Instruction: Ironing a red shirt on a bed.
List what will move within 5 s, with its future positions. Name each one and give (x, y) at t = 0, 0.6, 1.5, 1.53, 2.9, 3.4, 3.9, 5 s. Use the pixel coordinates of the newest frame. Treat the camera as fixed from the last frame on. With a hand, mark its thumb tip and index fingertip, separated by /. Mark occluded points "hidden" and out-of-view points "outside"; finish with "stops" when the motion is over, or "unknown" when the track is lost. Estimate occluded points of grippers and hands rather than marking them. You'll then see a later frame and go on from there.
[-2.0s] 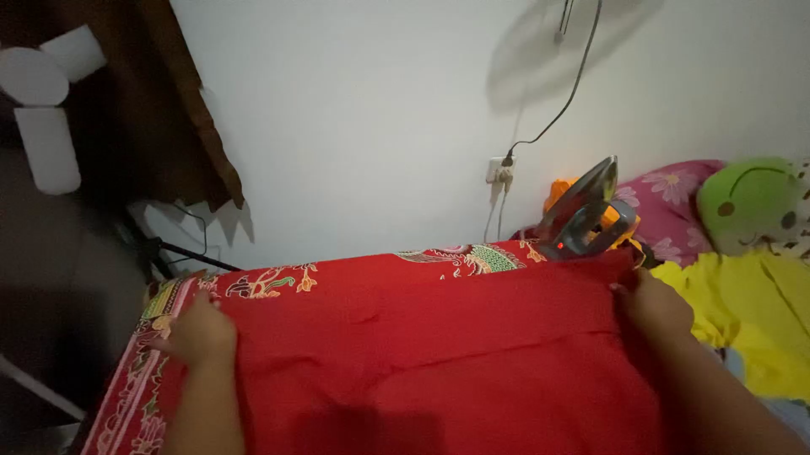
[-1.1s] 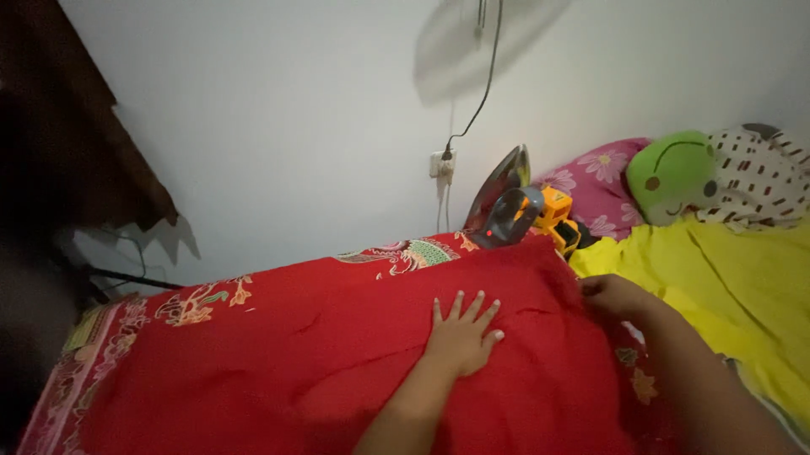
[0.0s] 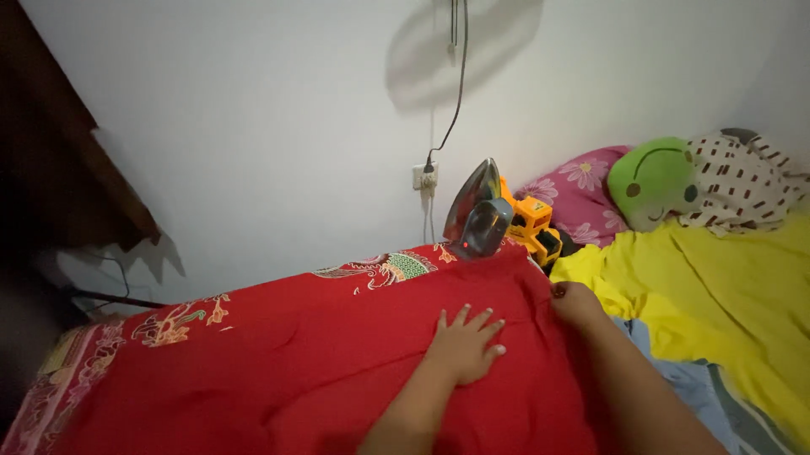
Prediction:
red shirt: (335, 392) (332, 393) (336, 393) (338, 393) (345, 397) (352, 397) (356, 394) (358, 388)
left hand: (503, 351)/(502, 321) (531, 350)/(515, 312) (520, 331)/(508, 301) (516, 327)/(506, 301) (449, 321)/(411, 295) (334, 343)/(302, 327) (190, 402)/(181, 401) (142, 366)/(154, 363)
right hand: (551, 296)/(551, 291) (547, 290)/(549, 294) (541, 286)/(543, 296) (534, 292)/(538, 302) (501, 308)/(520, 274) (405, 340)/(412, 301) outside/(219, 448) (284, 346)/(286, 320)

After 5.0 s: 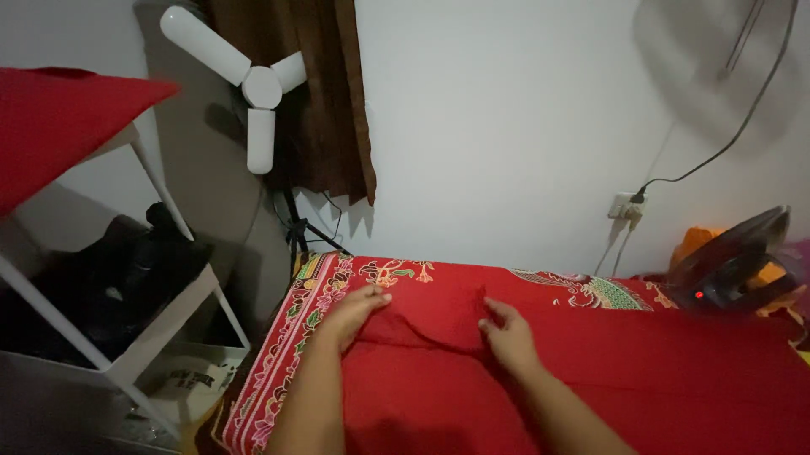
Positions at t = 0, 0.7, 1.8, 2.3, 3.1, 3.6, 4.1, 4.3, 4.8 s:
gray clothes iron: (737, 268) (737, 268) (737, 268) (737, 268) (737, 268) (726, 270) (558, 271) (492, 303) (436, 338)
left hand: (389, 295)/(389, 296) (368, 369)/(371, 339) (366, 321)/(352, 310) (439, 309)/(421, 287) (485, 327)/(460, 297) (479, 328)/(452, 298) (386, 323)/(370, 304) (375, 325)/(364, 318) (349, 316)/(353, 312)
right hand: (481, 324)/(486, 302) (473, 325)/(474, 303) (486, 323)/(495, 294) (450, 329)/(464, 298) (699, 371)/(731, 349) (730, 277)/(739, 280) (548, 238)/(550, 227) (460, 287)/(467, 259) (390, 325)/(416, 310)

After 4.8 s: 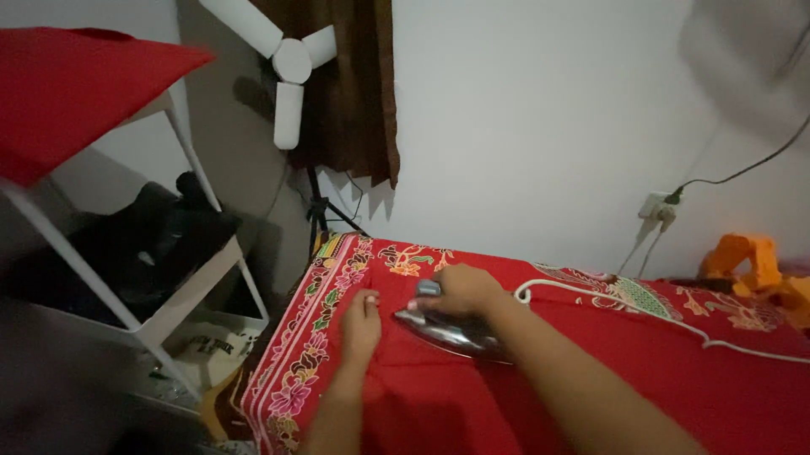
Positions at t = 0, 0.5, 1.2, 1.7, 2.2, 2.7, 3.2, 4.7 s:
gray clothes iron: (458, 326) (442, 357) (439, 330) (446, 306) (441, 292) (438, 298) (422, 281) (468, 327)
left hand: (368, 297)/(372, 293) (361, 291)/(369, 288) (346, 294)/(350, 289) (376, 314)/(363, 295) (397, 312)/(370, 301) (393, 309)/(365, 290) (394, 307)/(371, 289) (403, 300)/(389, 287)
right hand: (411, 309)/(437, 296) (408, 362)/(416, 340) (401, 316)/(423, 302) (406, 286)/(430, 275) (398, 269)/(423, 263) (397, 285)/(414, 272) (378, 263)/(403, 252) (440, 286)/(463, 286)

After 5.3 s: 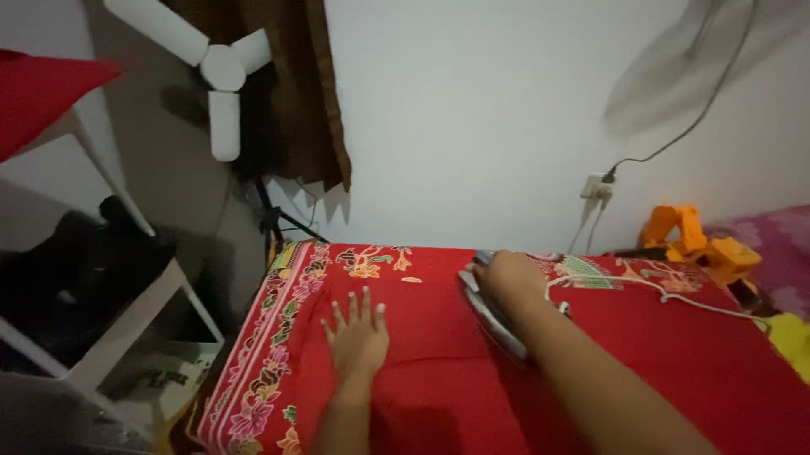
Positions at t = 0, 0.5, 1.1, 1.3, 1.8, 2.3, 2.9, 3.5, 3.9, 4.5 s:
red shirt: (506, 370) (506, 370) (506, 370) (506, 370) (514, 387) (520, 392) (520, 363) (526, 367) (523, 364) (528, 377)
gray clothes iron: (504, 311) (634, 327) (789, 356) (788, 358) (609, 404) (631, 422) (692, 281) (702, 245) (696, 247) (699, 233)
left hand: (379, 305)/(359, 285) (456, 309)/(433, 281) (519, 338)/(490, 300) (518, 350)/(496, 316) (430, 357)/(404, 331) (434, 366)/(424, 343) (477, 361)/(464, 328) (586, 398)/(577, 364) (731, 421)/(713, 384) (451, 311)/(432, 289)
right hand: (473, 268)/(496, 274) (603, 278)/(614, 279) (775, 297)/(786, 296) (768, 297)/(807, 292) (561, 384)/(580, 366) (582, 408)/(598, 388) (705, 244)/(702, 237) (745, 234)/(755, 227) (734, 240)/(737, 235) (734, 232)/(752, 227)

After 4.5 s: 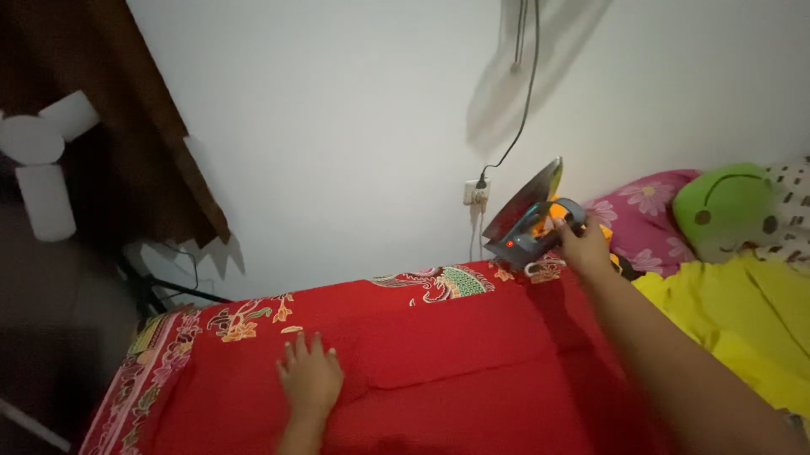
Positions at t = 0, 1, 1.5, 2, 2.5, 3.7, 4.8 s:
gray clothes iron: (534, 224) (398, 241) (434, 239) (509, 244) (541, 256) (514, 397) (688, 363)
left hand: (333, 347)/(313, 328) (336, 346)/(318, 339) (281, 361)/(262, 350) (299, 361)/(280, 342) (394, 383)/(377, 345) (367, 328)/(356, 330) (481, 322)/(491, 299)
right hand: (555, 219)/(570, 212) (418, 236)/(429, 224) (460, 235)/(466, 230) (536, 238)/(541, 224) (566, 251)/(579, 242) (466, 382)/(490, 360) (645, 325)/(684, 334)

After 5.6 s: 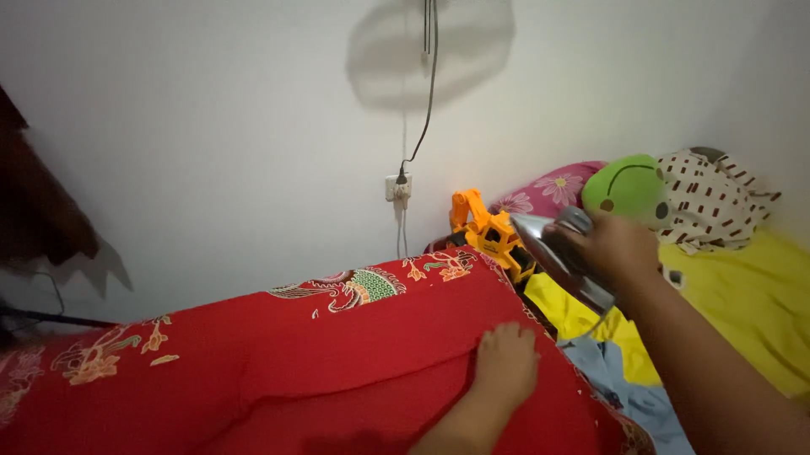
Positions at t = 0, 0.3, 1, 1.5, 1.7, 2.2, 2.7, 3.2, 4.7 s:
red shirt: (329, 394) (315, 420) (315, 420) (315, 420) (318, 428) (296, 441) (258, 443) (258, 443) (275, 415)
gray clothes iron: (564, 258) (523, 267) (436, 323) (487, 297) (461, 315) (301, 324) (184, 431) (235, 401) (304, 260)
left hand: (542, 360)/(529, 346) (382, 340)/(372, 328) (313, 361)/(286, 342) outside/(163, 393) outside/(121, 441) outside (101, 428)/(49, 447) (134, 410)/(100, 393) (95, 391)/(99, 376)
right hand: (548, 231)/(576, 214) (496, 251)/(523, 232) (398, 294)/(417, 290) (466, 270)/(500, 268) (425, 305)/(442, 280) (245, 321)/(289, 274) outside/(167, 409) (187, 415)/(215, 380) (315, 268)/(328, 257)

